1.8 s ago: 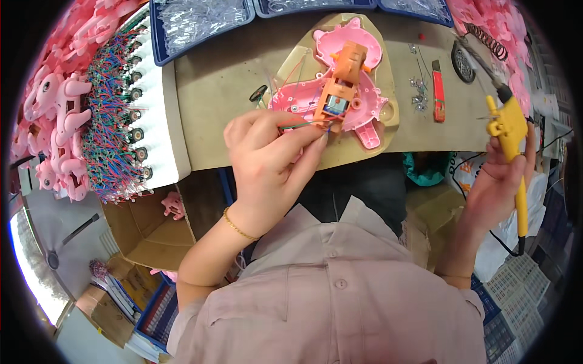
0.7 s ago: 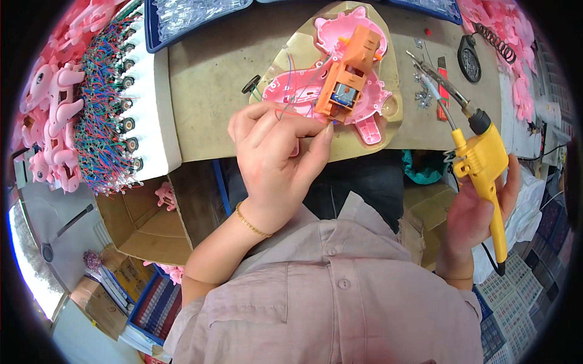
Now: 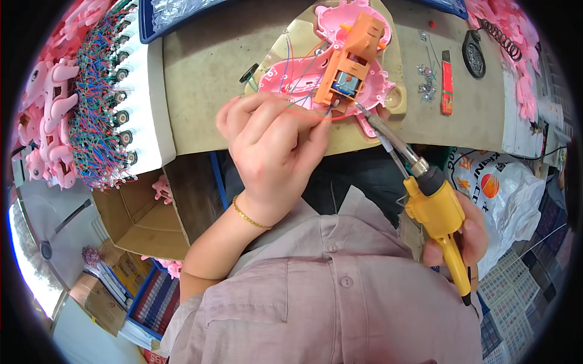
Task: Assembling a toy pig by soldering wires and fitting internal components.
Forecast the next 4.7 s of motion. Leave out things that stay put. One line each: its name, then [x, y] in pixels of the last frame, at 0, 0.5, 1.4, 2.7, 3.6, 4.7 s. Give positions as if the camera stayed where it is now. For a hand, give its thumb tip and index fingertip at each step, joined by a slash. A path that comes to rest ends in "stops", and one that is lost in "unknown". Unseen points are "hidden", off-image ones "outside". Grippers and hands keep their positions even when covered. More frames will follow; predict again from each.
yellow soldering gun: [435, 208] [419, 200] [418, 200] [440, 178] [451, 187] [478, 157]
colored wire harness with LEDs: [303, 98] [303, 96] hidden [311, 80] [308, 75] [307, 111]
right hand: [456, 241]/[430, 183] [404, 235]/[447, 219] [401, 233]/[427, 198] [448, 234]/[479, 172] [440, 234]/[486, 176] [479, 208]/[503, 164]

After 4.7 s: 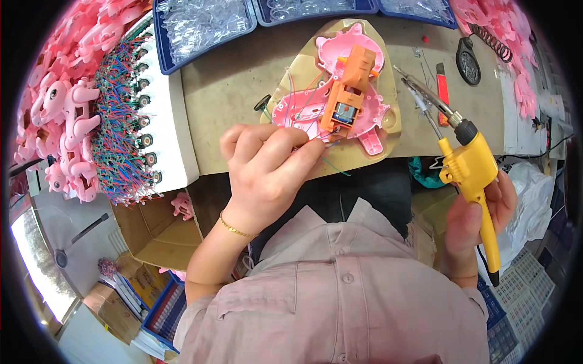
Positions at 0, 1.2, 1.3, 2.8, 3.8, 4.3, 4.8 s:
yellow soldering gun: [471, 165] [434, 192] [434, 192] [463, 184] [431, 197] [436, 203] [423, 204]
colored wire harness with LEDs: [314, 136] [315, 123] [315, 123] [321, 120] [318, 119] stops
left hand: [310, 158]/[317, 143] [318, 139]/[317, 132] [318, 140]/[317, 132] [325, 144]/[323, 135] [328, 146]/[322, 144] unknown
right hand: [474, 212]/[497, 168] [431, 240]/[464, 200] [431, 241]/[463, 199] [460, 238]/[492, 191] [426, 239]/[454, 202] [427, 242]/[466, 210] [412, 237]/[450, 220]

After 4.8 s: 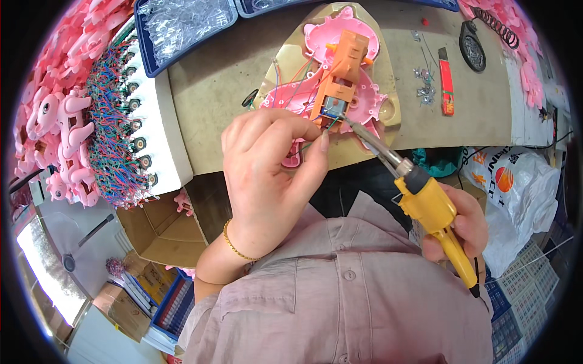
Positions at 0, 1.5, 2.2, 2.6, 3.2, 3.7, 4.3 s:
yellow soldering gun: [426, 203] [495, 134] [453, 172] [448, 170] [438, 186] [483, 158] [541, 65]
orange motor gearbox: [341, 80] [312, 93] [319, 89] [320, 88] [319, 89] [328, 81] [315, 99]
colored wire harness with LEDs: [307, 111] [270, 77] [270, 77] [270, 77] [270, 77] [270, 77] [268, 83]
left hand: [318, 143]/[310, 139] [316, 117]/[315, 102] [326, 116]/[325, 109] [328, 121]/[327, 112] [327, 121]/[328, 111] [338, 117]/[335, 106] [268, 102]/[263, 89]
right hand: [414, 237]/[455, 223] [500, 182]/[515, 146] [451, 259]/[488, 186] [437, 232]/[484, 185] [447, 227]/[437, 177] [469, 233]/[509, 179] [542, 90]/[545, 77]

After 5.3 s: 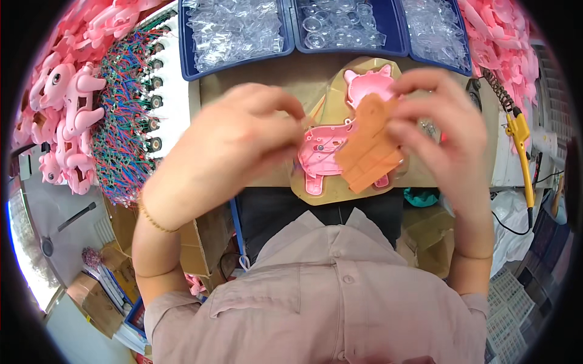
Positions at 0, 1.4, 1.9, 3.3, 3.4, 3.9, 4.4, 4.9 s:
orange motor gearbox: [371, 146] [347, 188] stops
colored wire harness with LEDs: [310, 127] [322, 99] [320, 98] [341, 108] [348, 105] [354, 126] [350, 116] [350, 118]
left hand: [285, 141]/[297, 129] [298, 172]/[302, 152] [293, 181]/[303, 156] [341, 116]/[334, 112] [346, 116]/[343, 106] [346, 138]/[356, 108] [340, 123]/[338, 110] [343, 125]/[343, 113]
right hand: [399, 121]/[402, 109] [336, 160]/[345, 153] [335, 166]/[336, 155] [387, 159]/[386, 148] [380, 109]/[378, 103] [405, 177]/[405, 166] [352, 149]/[352, 141] [359, 146]/[357, 138]

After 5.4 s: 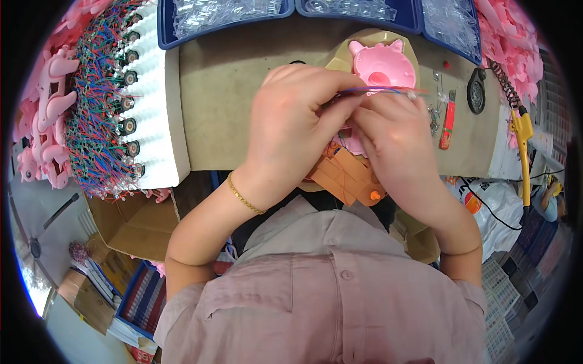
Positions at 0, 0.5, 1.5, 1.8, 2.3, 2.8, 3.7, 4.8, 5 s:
orange motor gearbox: [346, 176] [359, 177] [357, 132] [365, 131] [360, 133] stops
small round black speaker: [297, 64] [297, 64] [297, 64] [297, 64] [297, 64] [323, 52] [396, 64] [375, 84] [375, 86]
colored wire harness with LEDs: [351, 92] [328, 115] [311, 78] [311, 78] [312, 68] [345, 99] [302, 95] [334, 110] [335, 106]
left hand: [351, 101]/[355, 86] [335, 74]/[326, 71] [305, 173]/[313, 130] [349, 156]/[360, 119] [318, 97]/[294, 92] [333, 101]/[325, 86] [300, 111]/[303, 96] [325, 119]/[321, 105] [327, 116]/[322, 107]
right hand: [362, 126]/[357, 116] [370, 204]/[374, 148] [391, 157]/[392, 104] [388, 154]/[394, 117] [326, 64]/[318, 70] [422, 82]/[411, 66] [393, 76]/[393, 51] [389, 90]/[388, 73] [386, 84]/[385, 72]

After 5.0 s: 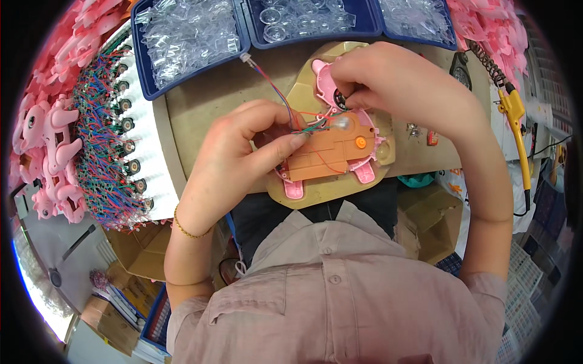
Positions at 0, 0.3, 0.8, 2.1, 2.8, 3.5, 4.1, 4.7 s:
orange motor gearbox: [329, 150] [329, 150] [323, 138] [328, 143] stops
colored wire harness with LEDs: [301, 129] [294, 122] [325, 161] [313, 147] stops
left hand: [296, 139]/[292, 131] [294, 128]/[291, 123] [307, 164]/[313, 145] [324, 180]/[342, 158] [330, 187]/[339, 174] [330, 195]/[339, 177] [331, 195]/[350, 170] [333, 192]/[345, 175]
right hand: [354, 94]/[350, 82] [353, 104]/[357, 93] [341, 175]/[337, 164] [385, 181]/[391, 175] [386, 143]/[384, 132] [386, 151]/[386, 141] [393, 159]/[385, 145] [381, 147]/[390, 135]

